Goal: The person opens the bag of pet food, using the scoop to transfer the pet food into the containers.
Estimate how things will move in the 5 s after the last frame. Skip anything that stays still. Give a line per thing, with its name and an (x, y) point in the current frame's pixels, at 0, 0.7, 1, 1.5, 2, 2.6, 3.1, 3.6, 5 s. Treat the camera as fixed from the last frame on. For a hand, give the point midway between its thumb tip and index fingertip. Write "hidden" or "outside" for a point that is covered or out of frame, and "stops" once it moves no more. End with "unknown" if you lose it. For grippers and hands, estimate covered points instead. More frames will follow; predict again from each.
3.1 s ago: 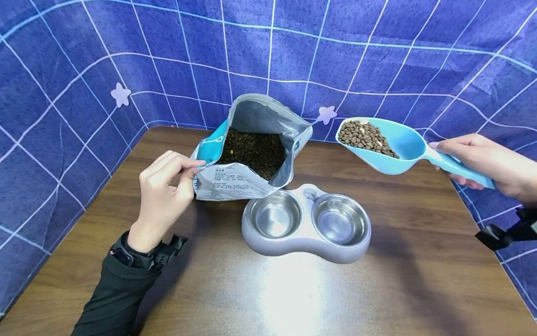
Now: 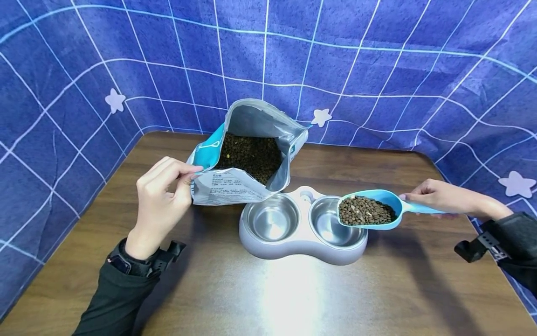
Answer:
right hand: (405, 205) (404, 206) (403, 206) (404, 205) (402, 204) (397, 201) (401, 199) (401, 197) (398, 192)

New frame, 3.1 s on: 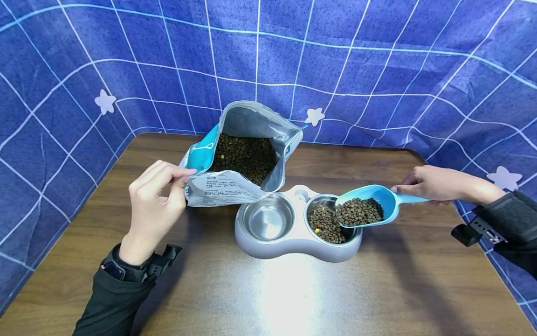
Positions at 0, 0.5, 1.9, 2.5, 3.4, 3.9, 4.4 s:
light blue plastic scoop: (379, 204) (382, 204) (378, 197) (375, 197) (375, 186) (379, 154) hidden
right hand: (393, 196) (393, 195) (390, 190) (392, 186) (399, 174) (407, 139) unknown

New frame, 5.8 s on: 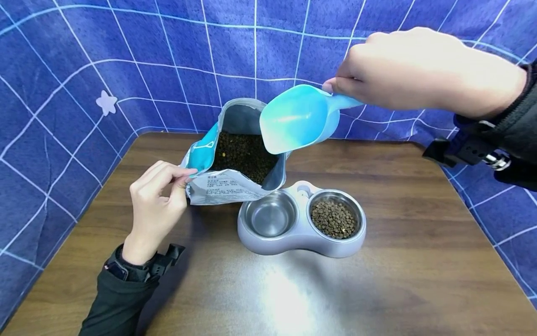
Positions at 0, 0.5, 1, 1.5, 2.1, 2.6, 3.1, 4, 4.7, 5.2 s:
light blue plastic scoop: hidden (299, 116) (288, 126) (277, 130) (260, 142) (256, 157) (258, 171) (250, 167) (246, 162) (242, 161)

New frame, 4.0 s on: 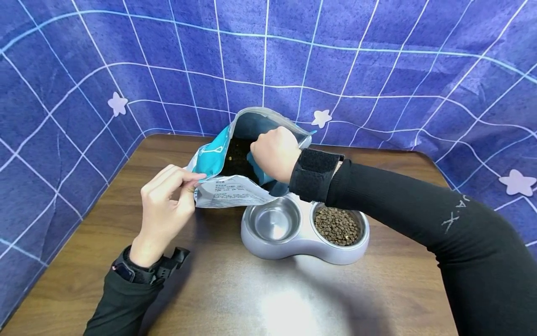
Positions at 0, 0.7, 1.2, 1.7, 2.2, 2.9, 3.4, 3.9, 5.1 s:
light blue plastic scoop: (258, 170) (254, 165) (251, 164) (244, 162) (242, 161) (241, 161) (241, 162) (241, 160) (245, 155)
right hand: (260, 153) (257, 152) (252, 155) (249, 156) (246, 154) (246, 157) (247, 157) (249, 155) (257, 148)

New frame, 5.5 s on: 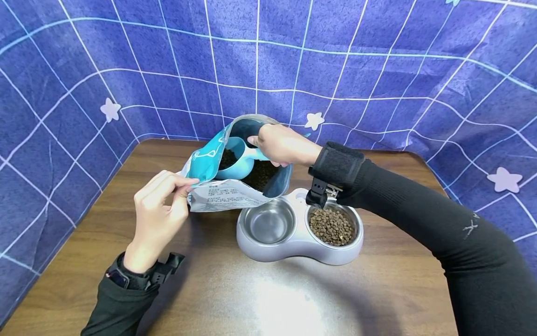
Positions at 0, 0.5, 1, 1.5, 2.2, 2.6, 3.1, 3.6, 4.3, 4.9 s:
light blue plastic scoop: (239, 159) (242, 158) (249, 156) (257, 152) (266, 148) (269, 146) (277, 143) (291, 142) (318, 135) (340, 136)
right hand: (248, 149) (260, 149) (272, 144) (287, 142) (296, 141) (301, 139) (315, 136) (328, 136) (355, 131) (379, 134)

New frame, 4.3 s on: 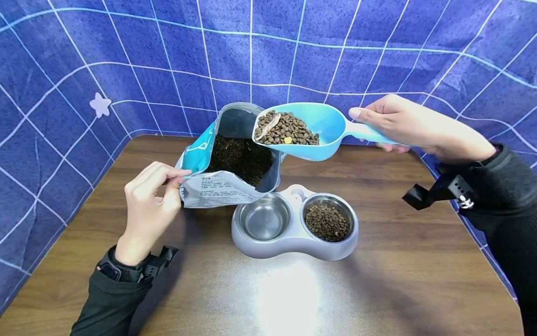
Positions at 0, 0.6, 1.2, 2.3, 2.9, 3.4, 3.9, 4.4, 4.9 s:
light blue plastic scoop: (313, 131) (336, 132) (355, 138) (344, 169) (325, 189) (314, 196) (307, 199) (301, 200) (298, 200)
right hand: (350, 126) (375, 130) (389, 137) (372, 165) (352, 181) (340, 183) (328, 183) (321, 183) (316, 184)

